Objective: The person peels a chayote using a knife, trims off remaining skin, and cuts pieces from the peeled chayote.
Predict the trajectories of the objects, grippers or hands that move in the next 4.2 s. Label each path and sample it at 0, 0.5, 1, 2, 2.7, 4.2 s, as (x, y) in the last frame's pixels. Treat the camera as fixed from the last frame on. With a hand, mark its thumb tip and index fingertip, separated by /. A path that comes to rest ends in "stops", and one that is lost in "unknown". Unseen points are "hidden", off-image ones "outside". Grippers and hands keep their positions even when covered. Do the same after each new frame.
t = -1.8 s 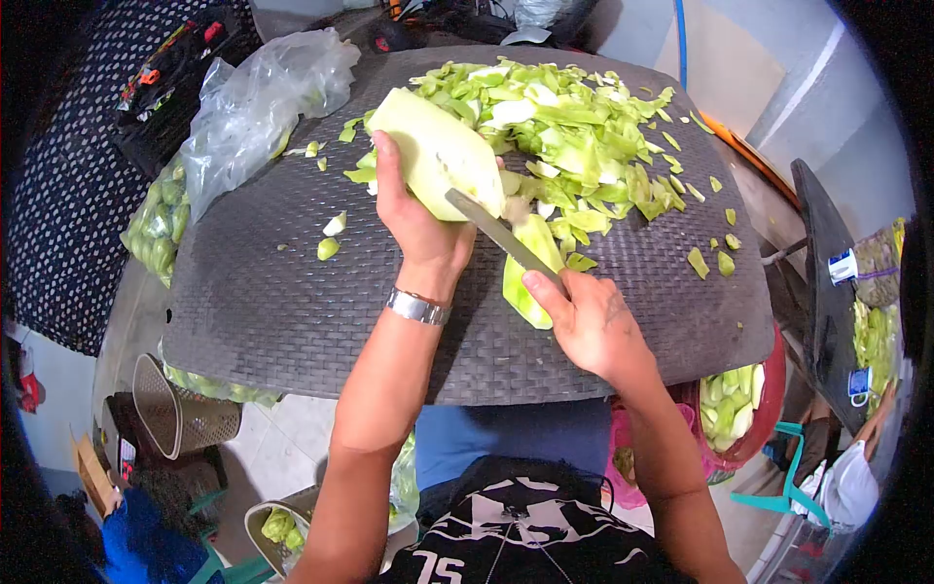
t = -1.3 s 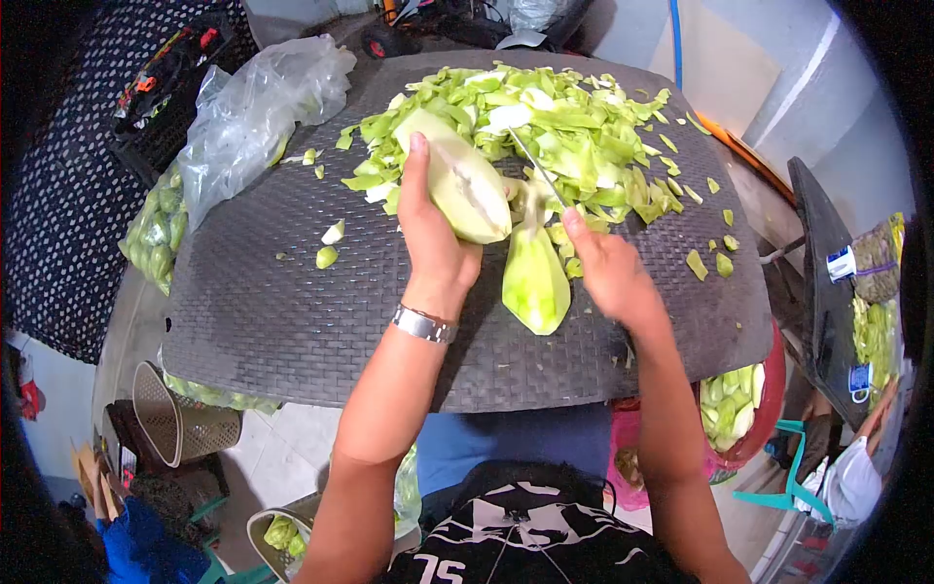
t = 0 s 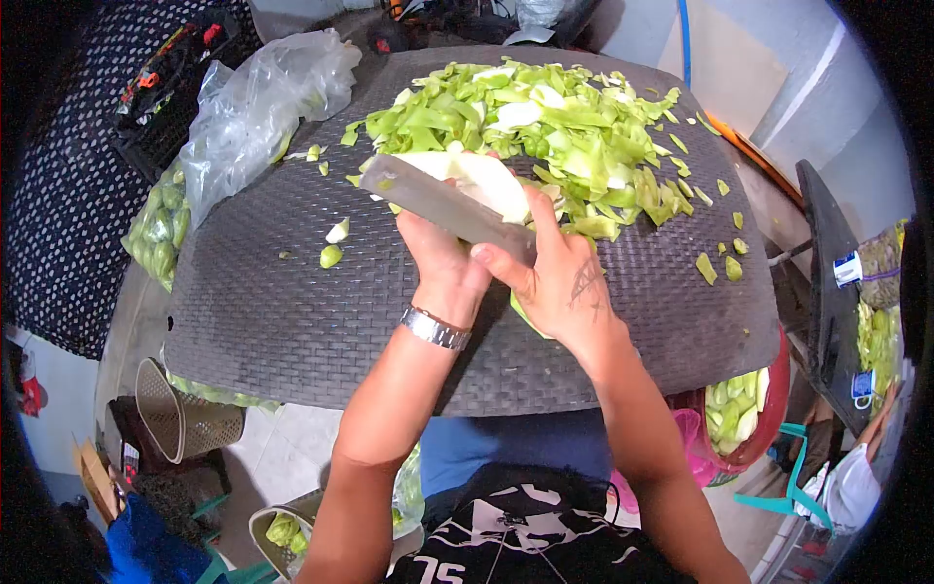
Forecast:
large kitchen knife with black handle: (482, 226) (534, 147) (616, 194) (553, 208) (542, 269) (516, 259)
peeled chayote half: (460, 181) (474, 195) (468, 175) (491, 179) (473, 180) (463, 173)
left hand: (426, 178)/(463, 150) (455, 180)/(465, 154) (415, 145)/(466, 130) (451, 140)/(496, 129) (432, 143)/(477, 136) (385, 154)/(464, 130)
right hand: (477, 252)/(527, 187) (551, 165)/(549, 181) (604, 200)/(609, 198) (549, 227)/(541, 235) (537, 286)/(533, 298) (522, 288)/(555, 289)

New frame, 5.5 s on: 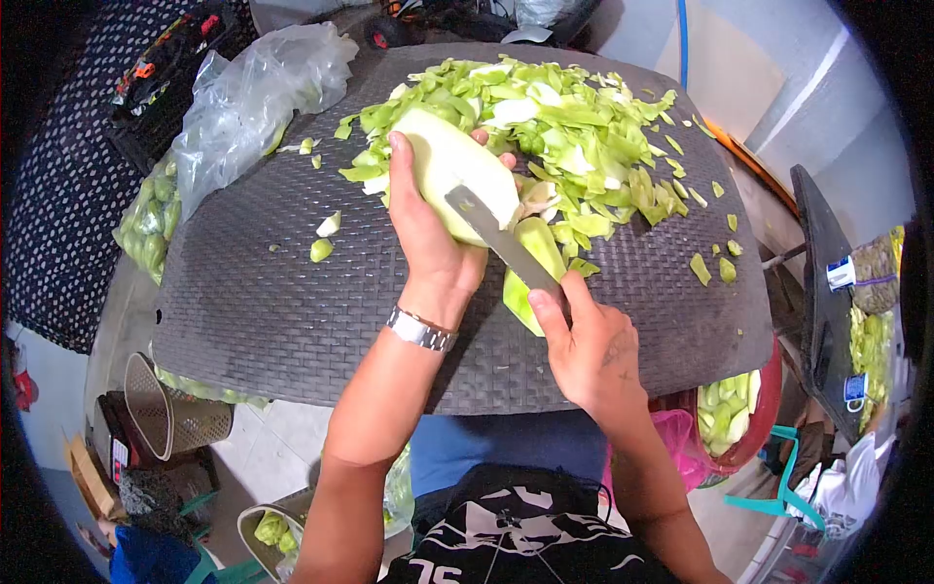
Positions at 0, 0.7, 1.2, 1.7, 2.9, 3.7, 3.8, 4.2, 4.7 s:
large kitchen knife with black handle: (531, 273) (589, 268) (564, 275) (534, 271) (593, 307) (665, 306) (671, 296) (660, 293) (666, 289)
peeled chayote half: (457, 174) (465, 177) (474, 175) (495, 185) (459, 175) (518, 219) (539, 281) (650, 467) hidden
left hand: (389, 138)/(451, 124) (413, 132)/(460, 129) (437, 135)/(473, 127) (449, 138)/(508, 137) (439, 150)/(464, 139) (510, 208)/(530, 182) (530, 279)/(549, 244) (648, 474)/(654, 451) (685, 491)/(684, 477)
right hand: (545, 295)/(566, 300) (601, 292)/(589, 318) (565, 289)/(551, 301) (534, 291)/(523, 310) (594, 319)/(576, 332) (662, 315)/(654, 325) (667, 302)/(663, 311) (660, 290)/(652, 301) (666, 288)/(656, 299)

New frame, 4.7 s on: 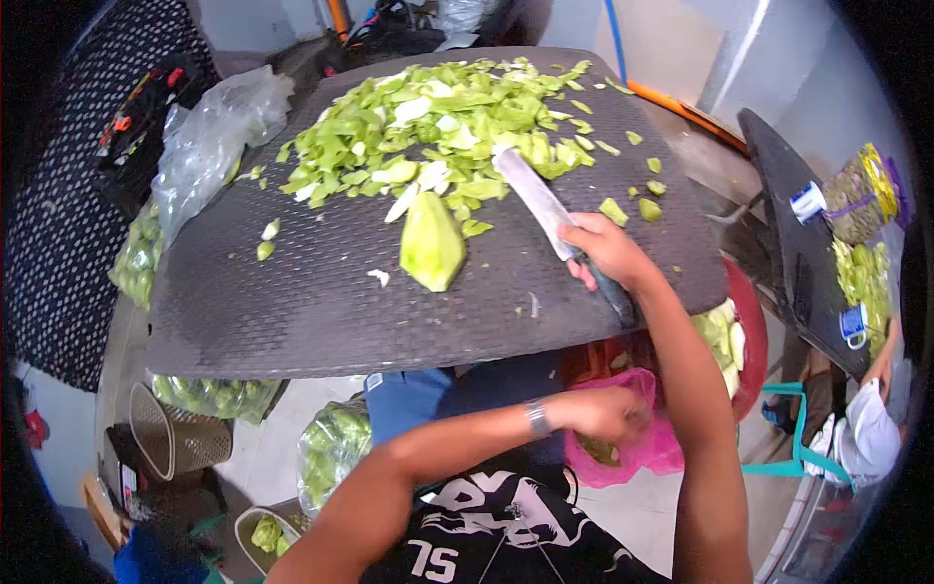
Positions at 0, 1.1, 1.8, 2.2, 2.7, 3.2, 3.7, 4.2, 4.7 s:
large kitchen knife with black handle: (562, 231) (550, 218) (479, 239) (388, 325) (392, 302) (465, 225) (453, 301) (440, 343) (444, 334)
peeled chayote half: (432, 242) (437, 243) (359, 257) (374, 267) (374, 279) (373, 257) (358, 256) (357, 254) (384, 266)
left hand: (638, 447)/(640, 434) (447, 278)/(414, 224) (328, 243)/(363, 210) (343, 266)/(372, 232) (351, 278)/(361, 233) (323, 240)/(369, 216) (307, 237)/(352, 209) (304, 241)/(352, 209) (334, 256)/(394, 225)
right hand: (559, 229)/(556, 244) (557, 216)/(567, 219) (455, 295)/(480, 284) (381, 361)/(431, 271) (395, 331)/(426, 257) (479, 213)/(491, 226) (454, 328)/(455, 321) (442, 379)/(456, 377) (440, 365)/(447, 366)

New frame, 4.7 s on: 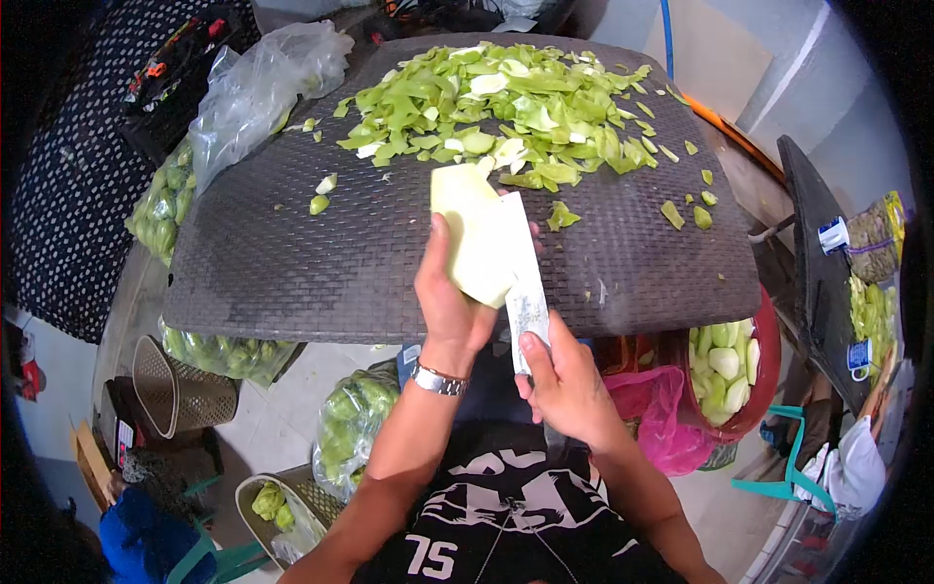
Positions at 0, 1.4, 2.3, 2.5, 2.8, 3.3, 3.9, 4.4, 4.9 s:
large kitchen knife with black handle: (528, 310) (547, 308) (523, 314) (521, 304) (520, 326) (521, 321) (517, 303) (520, 329) (515, 333)
peeled chayote half: (473, 234) (427, 194) (431, 198) (444, 211) (426, 200) (432, 200) (458, 232) (415, 215) (420, 220)
left hand: (429, 215)/(490, 193) (372, 175)/(429, 154) (366, 182)/(431, 149) (377, 197)/(446, 160) (355, 185)/(420, 148) (359, 185)/(424, 146) (386, 226)/(446, 181) (342, 214)/(397, 158) (342, 220)/(404, 161)
right hand: (524, 340)/(525, 342) (546, 340)/(548, 343) (529, 338)/(562, 341) (529, 332)/(561, 333) (532, 351)/(558, 350) (534, 350)/(550, 336) (534, 333)/(555, 331) (540, 357)/(548, 342) (531, 365)/(554, 355)

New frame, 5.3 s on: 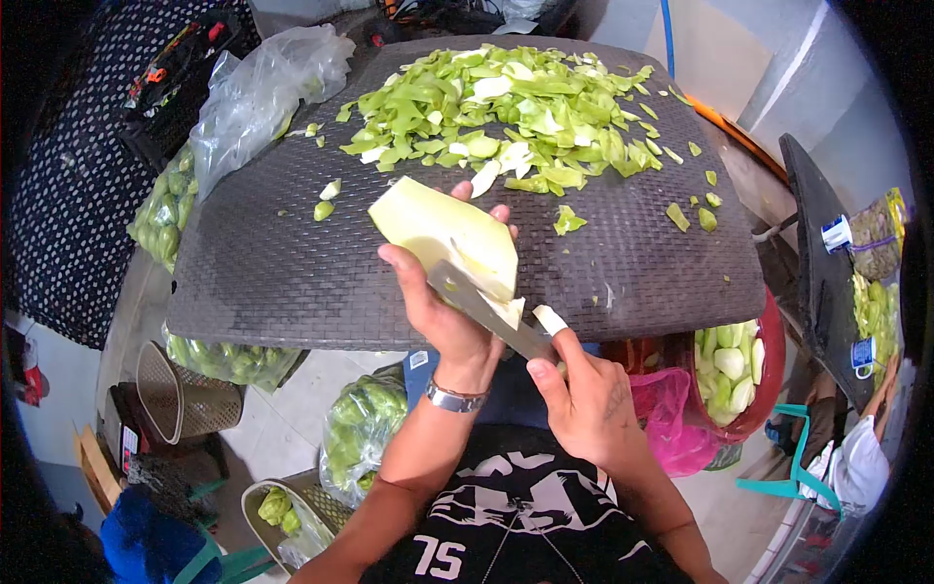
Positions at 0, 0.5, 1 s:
large kitchen knife with black handle: (517, 336) (523, 342) (523, 314)
peeled chayote half: (448, 244) (457, 250) (511, 251)
left hand: (370, 253)/(423, 188) (387, 248)/(433, 198) (414, 247)/(488, 200)
right hand: (530, 367)/(556, 355) (535, 369)/(561, 361) (541, 344)/(554, 341)

